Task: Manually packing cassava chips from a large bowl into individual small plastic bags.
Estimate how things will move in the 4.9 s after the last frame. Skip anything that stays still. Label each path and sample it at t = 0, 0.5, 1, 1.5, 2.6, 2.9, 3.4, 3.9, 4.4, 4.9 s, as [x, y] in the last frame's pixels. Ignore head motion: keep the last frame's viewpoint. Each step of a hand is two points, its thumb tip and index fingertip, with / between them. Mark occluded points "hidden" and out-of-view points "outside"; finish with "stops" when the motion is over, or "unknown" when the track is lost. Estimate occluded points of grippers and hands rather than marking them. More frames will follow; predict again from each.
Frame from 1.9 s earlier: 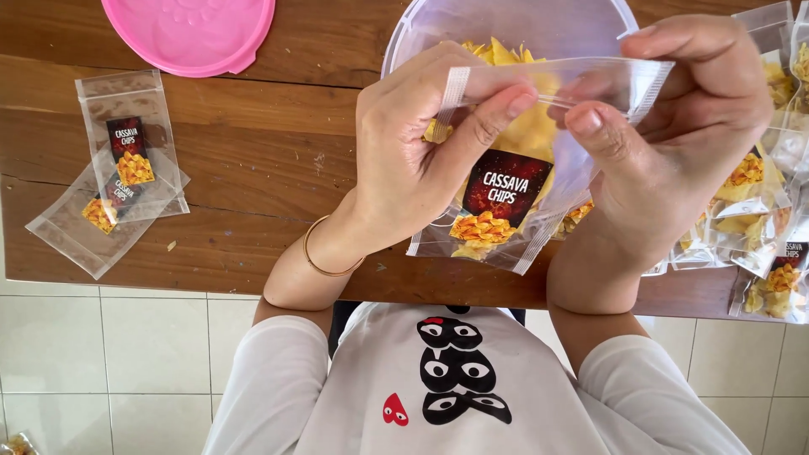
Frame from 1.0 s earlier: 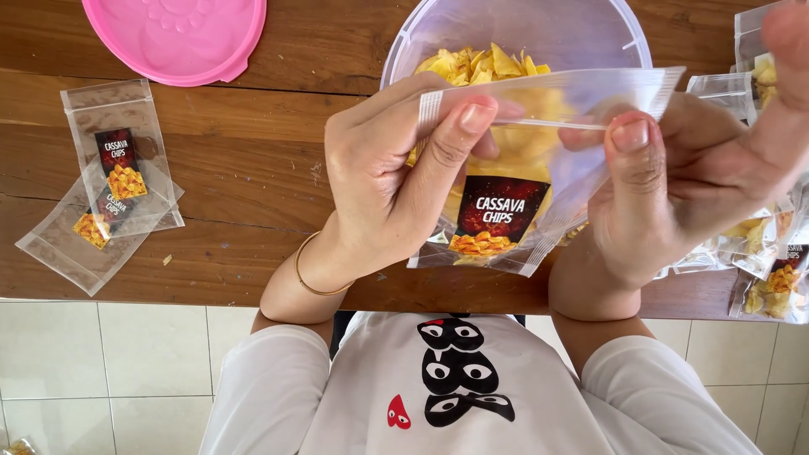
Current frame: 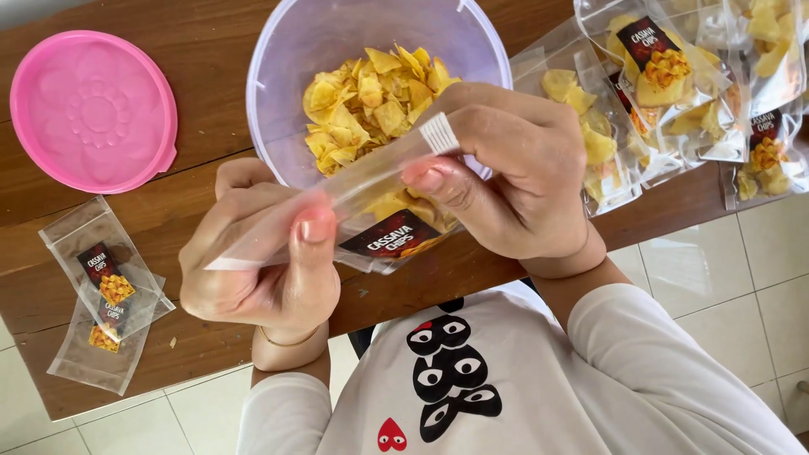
clear bag of cassava chips: [373, 209] [574, 138] [525, 130] [541, 124] stops
clear cassava chips zip pouch: [105, 269] [105, 269] [105, 269] [105, 269] [105, 269] [105, 269] [119, 292] [310, 377] [255, 195] [303, 234]
left hand: [318, 212]/[327, 206] [580, 246]/[568, 198] [555, 181]/[545, 124] [535, 178]/[534, 145] unknown
right hand: [419, 173]/[415, 167] [637, 48]/[617, 76] [599, 36]/[626, 2] [563, 138]/[573, 140] [397, 283]/[401, 287] [355, 295]/[361, 305] [358, 303]/[358, 303] [388, 352]/[379, 305] [391, 235]/[378, 201] [412, 301]/[398, 256]

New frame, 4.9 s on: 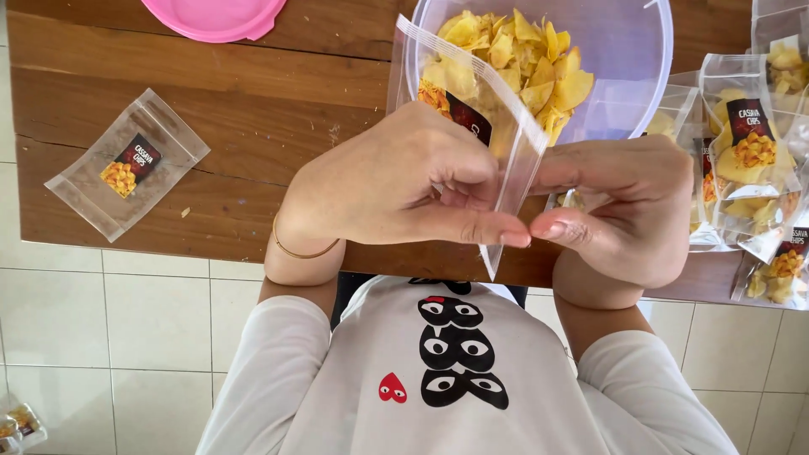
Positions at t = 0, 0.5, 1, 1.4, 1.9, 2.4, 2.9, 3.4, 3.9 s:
clear cassava chips zip pouch: [465, 120] [465, 130] [463, 120] [462, 122] [462, 119] [432, 105] [426, 95] [395, 89] [508, 44]
left hand: [524, 246]/[458, 219] [524, 264]/[468, 224] [538, 253]/[441, 209] [533, 233]/[436, 209] [535, 236]/[443, 213] [505, 205]/[462, 216] [503, 178]/[445, 191] [516, 127]/[471, 153] [607, 141]/[597, 58]
right hand: [548, 223]/[520, 188] [528, 214]/[526, 210] [546, 213]/[510, 186] [542, 223]/[559, 229] [542, 225]/[525, 212] [523, 242]/[498, 160] [519, 182]/[504, 145] [542, 106]/[528, 101] [620, 51]/[606, 49]

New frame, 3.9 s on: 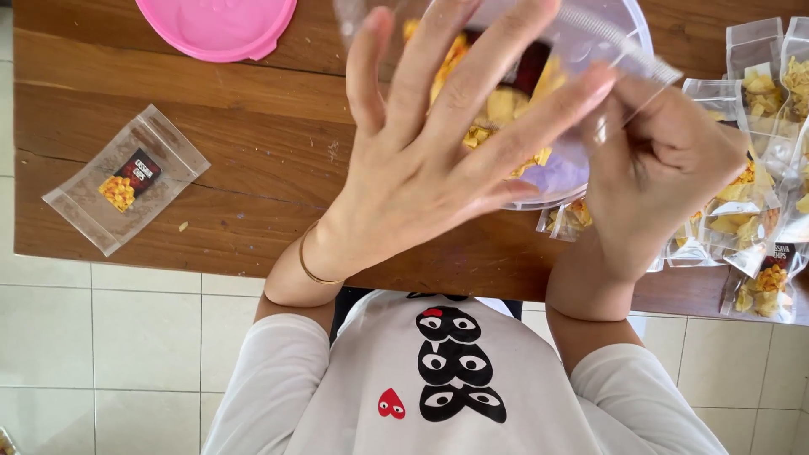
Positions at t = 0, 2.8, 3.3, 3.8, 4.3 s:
clear cassava chips zip pouch: [499, 63] [442, 82] [438, 77] [433, 73] [424, 187]
clear bag of cassava chips: hidden [433, 265] [433, 265] [433, 265] [453, 243]
left hand: [593, 156]/[583, 78] [497, 114]/[460, 14] unknown
right hand: [604, 72]/[591, 70] [647, 68]/[683, 54] [545, 48]/[556, 46] [469, 282]/[484, 226] [466, 261]/[490, 242]

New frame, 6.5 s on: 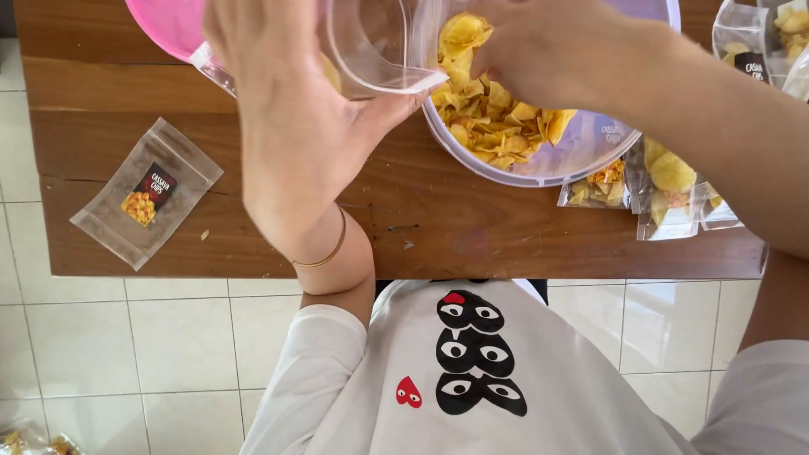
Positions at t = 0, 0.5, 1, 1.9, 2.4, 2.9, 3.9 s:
clear cassava chips zip pouch: [348, 51] [400, 30] [432, 58] [458, 43] [454, 42] [460, 45] [431, 33]
left hand: [450, 70]/outside [481, 64]/outside [505, 87]/outside [562, 81]/outside [530, 82]/outside [531, 74]/outside [453, 15]/outside
right hand: [517, 64]/[475, 76] [534, 63]/[565, 52] [591, 19]/[574, 38] [582, 51]/[564, 34] [530, 120]/[510, 61] [551, 160]/[532, 113] [599, 58]/[605, 48]

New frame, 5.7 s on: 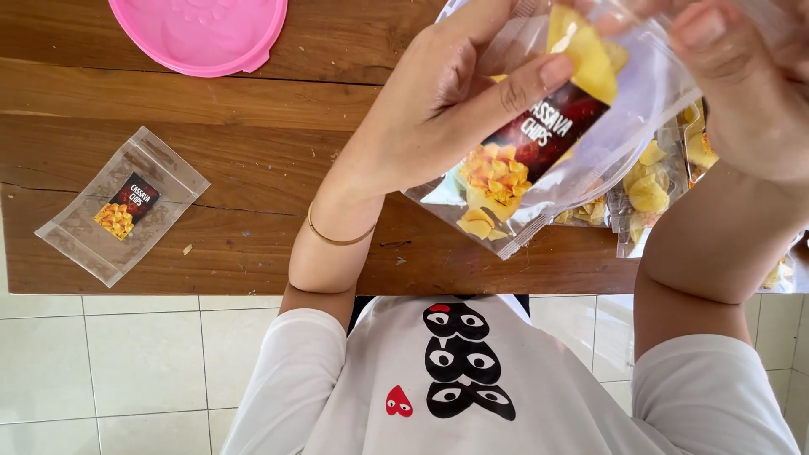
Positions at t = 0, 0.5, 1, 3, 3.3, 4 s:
clear cassava chips zip pouch: [537, 126] [490, 146] [268, 94] [486, 62] [482, 59] [504, 79]
left hand: [564, 69]/[584, 28] [363, 56]/[532, 73] [354, 163]/[245, 132] [515, 75]/outside [526, 56]/outside [609, 154]/outside

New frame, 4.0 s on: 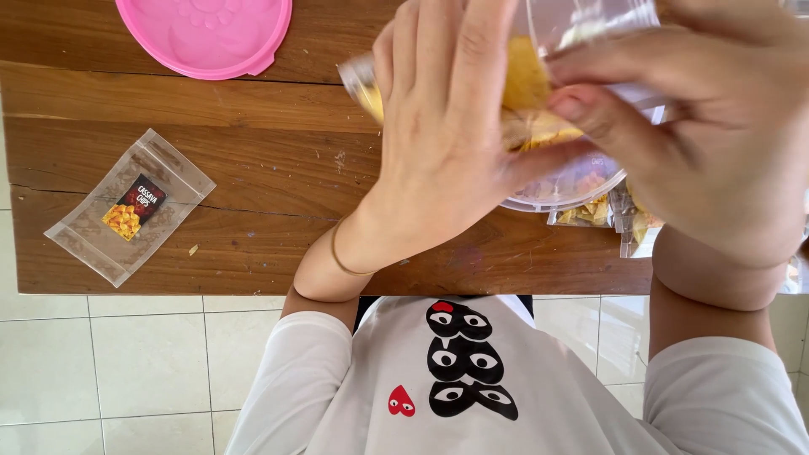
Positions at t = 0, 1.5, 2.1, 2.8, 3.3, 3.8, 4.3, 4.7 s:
clear cassava chips zip pouch: [499, 82] [565, 122] [531, 104] [687, 152] [668, 133] [646, 157] stops
empty clear cassava chips pouch: [131, 207] [131, 207] [131, 207] [131, 207] [131, 207] [131, 207] [143, 195] [152, 182]
left hand: [602, 156]/outside [547, 63]/[573, 54] [401, 49]/[399, 108] [654, 276]/[686, 207] [664, 251]/[694, 185] [317, 172]/[236, 196] [219, 175]/[157, 167] [234, 151]/[170, 155]
right hand: [557, 88]/[567, 78] [670, 51]/[591, 71] [641, 92]/[621, 15] [752, 108]/[741, 147] [791, 105]/[793, 133] [571, 289]/[568, 291] [310, 221]/[304, 226] [332, 205]/[324, 212]

